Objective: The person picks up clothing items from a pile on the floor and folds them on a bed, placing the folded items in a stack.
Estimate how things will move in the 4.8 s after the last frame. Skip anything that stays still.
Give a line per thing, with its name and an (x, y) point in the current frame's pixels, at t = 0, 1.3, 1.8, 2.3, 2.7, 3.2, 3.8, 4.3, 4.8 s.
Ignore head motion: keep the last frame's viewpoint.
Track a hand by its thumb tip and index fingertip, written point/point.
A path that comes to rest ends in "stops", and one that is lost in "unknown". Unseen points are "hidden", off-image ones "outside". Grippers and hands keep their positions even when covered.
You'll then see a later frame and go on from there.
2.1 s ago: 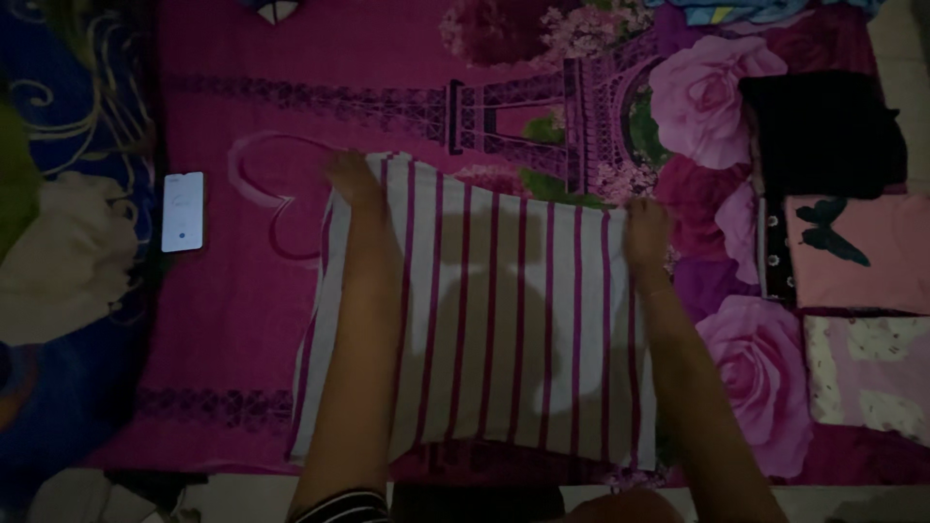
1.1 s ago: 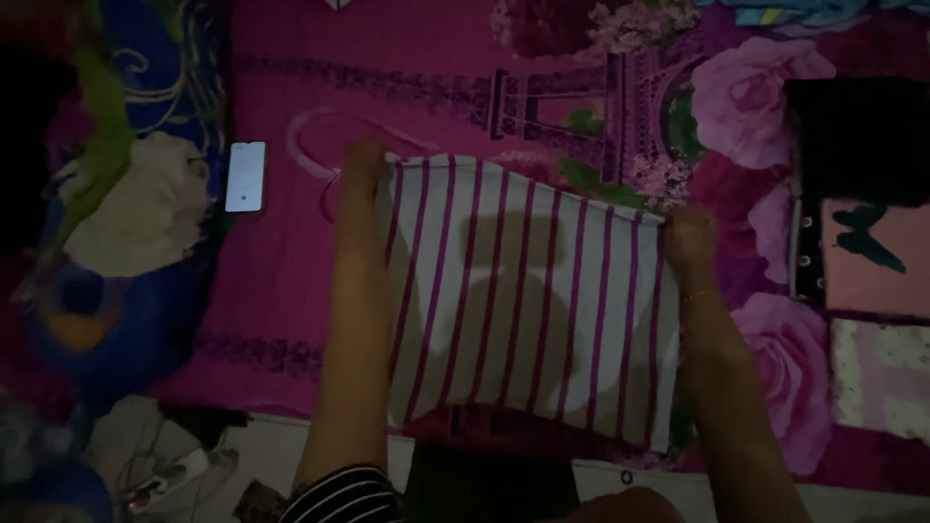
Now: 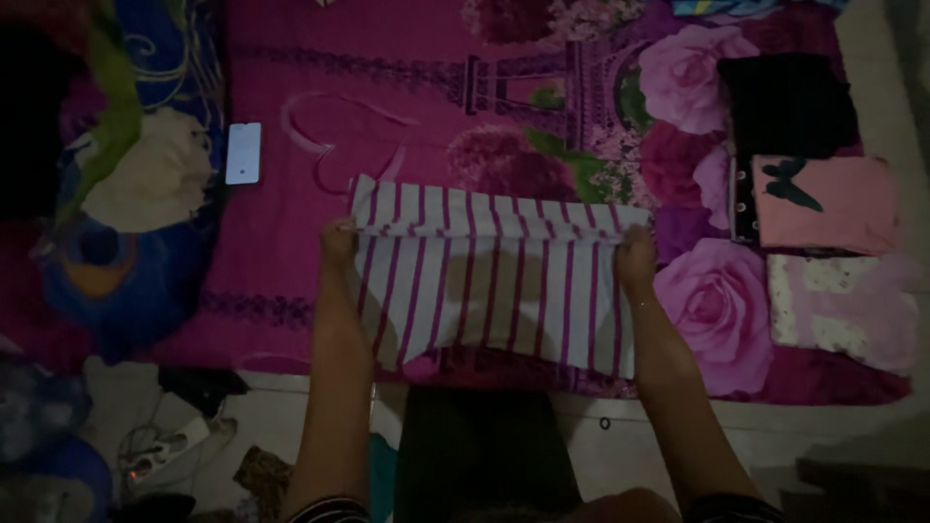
white shirt with magenta stripes: (494, 279) (477, 274) (475, 278) (471, 283) (464, 276) (459, 284) (447, 266) (481, 276) (488, 275)
left hand: (351, 211)/(357, 219) (484, 245)/(488, 243) (492, 252)/(502, 243) (527, 264)/(537, 260) (576, 265)/(574, 265) (586, 275)/(591, 275) (505, 238)/(510, 223) (413, 219)/(403, 190) (365, 259)/(344, 236)
right hand: (628, 238)/(625, 230) (551, 253)/(547, 244) (593, 220)/(595, 208) (615, 210)/(618, 210) (605, 220)/(610, 210) (614, 213)/(616, 208) (584, 227)/(600, 203) (571, 243)/(608, 212) (594, 275)/(621, 251)

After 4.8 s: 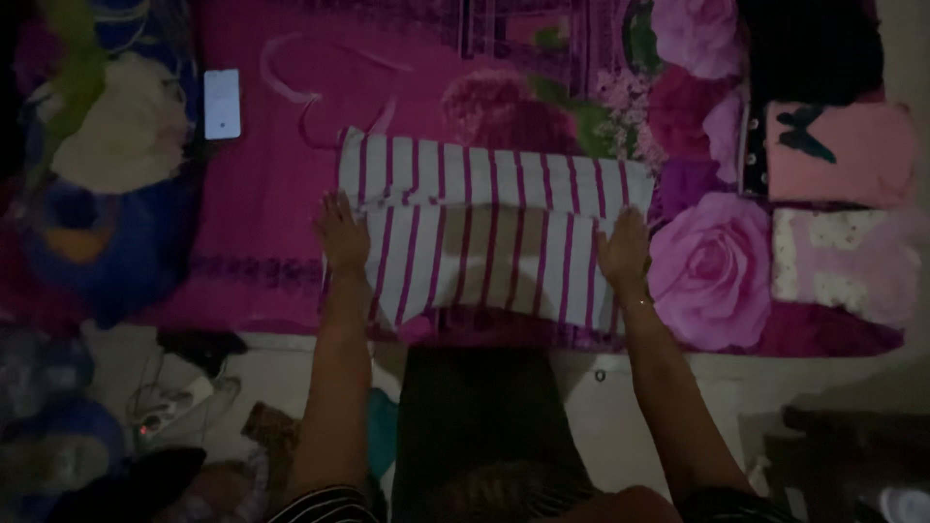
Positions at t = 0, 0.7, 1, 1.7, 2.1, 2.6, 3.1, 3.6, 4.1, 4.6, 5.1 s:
white shirt with magenta stripes: (488, 230) (492, 230) (492, 230) (488, 219) (491, 204) (490, 196) (480, 188) stops
left hand: (362, 213)/(338, 188) (390, 315)/(379, 277) (362, 319)/(367, 280) (346, 273)/(346, 265) (336, 194)/(335, 187) (342, 146)/(342, 142) (331, 137)/(330, 122) (481, 187)/(483, 167) (402, 184)/(394, 154) (349, 182)/(340, 158) (358, 204)/(327, 223)
right hand: (599, 229)/(628, 203) (569, 325)/(576, 289) (592, 331)/(580, 299) (615, 278)/(611, 268) (634, 220)/(634, 225) (627, 170)/(623, 175) (620, 167)/(629, 173) (495, 195)/(501, 174) (572, 218)/(577, 187) (599, 228)/(623, 204) (589, 234)/(602, 247)

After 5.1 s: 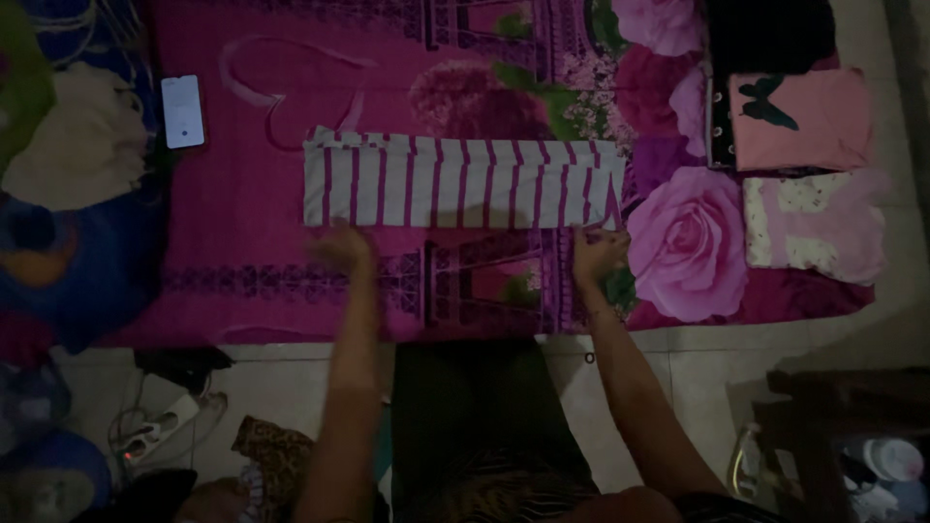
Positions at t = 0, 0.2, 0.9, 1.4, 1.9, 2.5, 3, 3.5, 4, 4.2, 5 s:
white shirt with magenta stripes: (462, 183) (462, 183) (460, 187) (471, 190) (470, 190) (465, 200) (431, 193) (413, 190) (420, 190) (420, 189) (406, 186)
left hand: (338, 213)/(307, 236) (392, 213)/(362, 237) (328, 207)/(294, 221) (312, 189)/(312, 186) (355, 191)/(343, 175) (496, 215)/(494, 184) (464, 167)/(471, 155) (457, 176)/(458, 172) (460, 210)/(463, 200) (462, 211)/(450, 181) (406, 203)/(400, 187)
right hand: (576, 227)/(589, 239) (579, 225)/(587, 232) (591, 200)/(596, 192) (522, 191)/(545, 167) (548, 186)/(572, 163) (596, 190)/(609, 195) (472, 173)/(483, 170) (467, 176)/(477, 157) (461, 129)/(468, 133) (452, 117)/(467, 128) (420, 139)/(405, 124)

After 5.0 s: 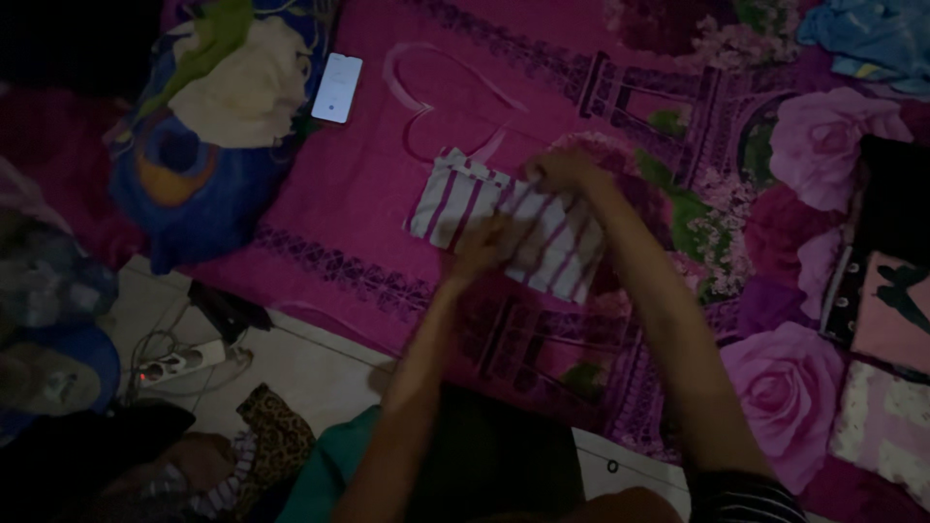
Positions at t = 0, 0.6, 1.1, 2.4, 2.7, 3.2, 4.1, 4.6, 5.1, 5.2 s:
white shirt with magenta stripes: (509, 228) (483, 221) (484, 224) (497, 219) (553, 223) (574, 250) (543, 254) (547, 257) (545, 272) (547, 270)
left hand: (506, 244)/(506, 228) (413, 239)/(420, 209) (459, 202)/(465, 174) (525, 224)/(531, 232) (510, 204)/(548, 255) (522, 222)/(570, 263) (519, 144)/(556, 165) (521, 235)/(509, 204) (506, 299)/(498, 268) (502, 304)/(493, 273)
right hand: (543, 193)/(533, 174) (476, 177)/(476, 161) (482, 200)/(494, 174) (557, 218)/(558, 202) (588, 220)/(582, 215) (571, 300)/(562, 275) (529, 342)/(518, 304) (558, 242)/(572, 219) (561, 294)/(586, 275) (564, 307)/(591, 285)

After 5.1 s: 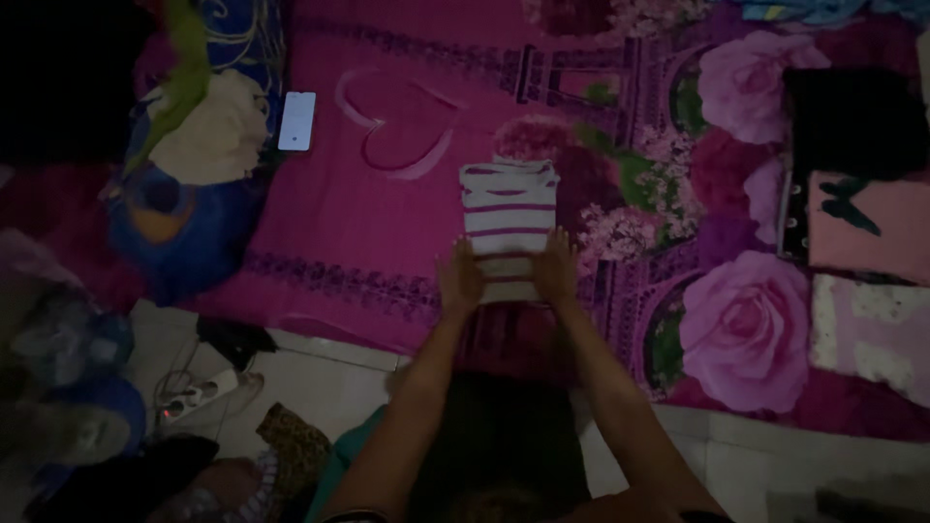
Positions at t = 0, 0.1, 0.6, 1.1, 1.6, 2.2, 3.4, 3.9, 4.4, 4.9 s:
white shirt with magenta stripes: (509, 232) (509, 229) (513, 230) (513, 230) (509, 232) (511, 302) (665, 184) (872, 198) (822, 221) (816, 214)
left hand: (479, 268)/(466, 240) (476, 273)/(462, 245) (473, 299)/(461, 270) (476, 303)/(461, 274) (498, 288)/(473, 281) (469, 348)/(480, 349) (597, 201)/(616, 199) (783, 167)/(797, 186) (749, 216)/(751, 214) (732, 223)/(719, 188)
right hand: (529, 252)/(549, 230) (533, 262)/(554, 236) (544, 315)/(563, 285) (548, 324)/(563, 295) (539, 277)/(545, 273) (557, 329)/(537, 324) (740, 170)/(731, 156) outside (862, 250)/(859, 246) (850, 256)/(847, 254)

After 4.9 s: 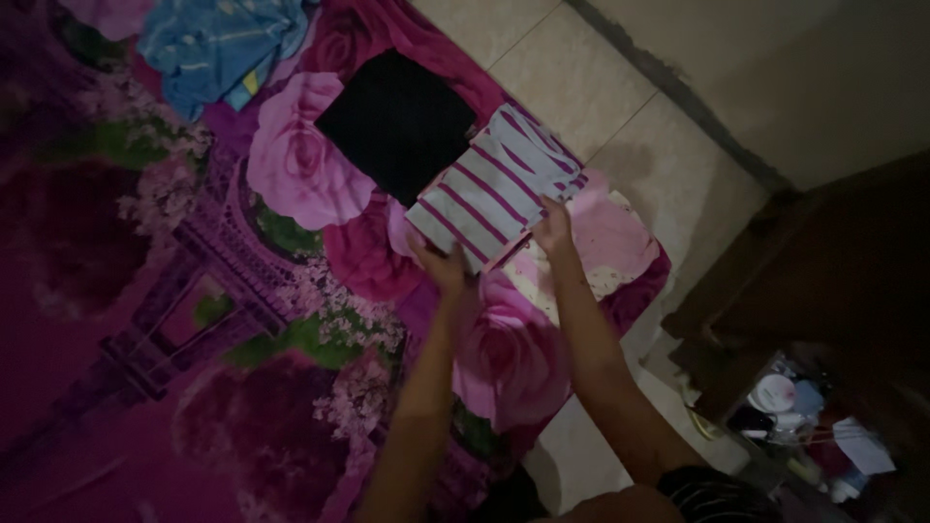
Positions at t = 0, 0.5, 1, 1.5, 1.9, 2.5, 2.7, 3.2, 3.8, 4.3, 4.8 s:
white shirt with magenta stripes: (494, 189) (505, 186) (533, 178) (533, 178) (533, 178) (533, 178) (533, 178) hidden hidden hidden hidden
left hand: (456, 243)/(418, 231) (480, 267)/(466, 235) (441, 265)/(432, 243) (361, 427)/(327, 416) outside outside outside outside outside outside outside
right hand: (542, 191)/(540, 183) (530, 204)/(558, 180) (543, 214)/(546, 189) (459, 318)/(451, 289) (391, 446)/(377, 399) (341, 492)/(320, 447) (313, 517)/(292, 471) outside outside outside outside

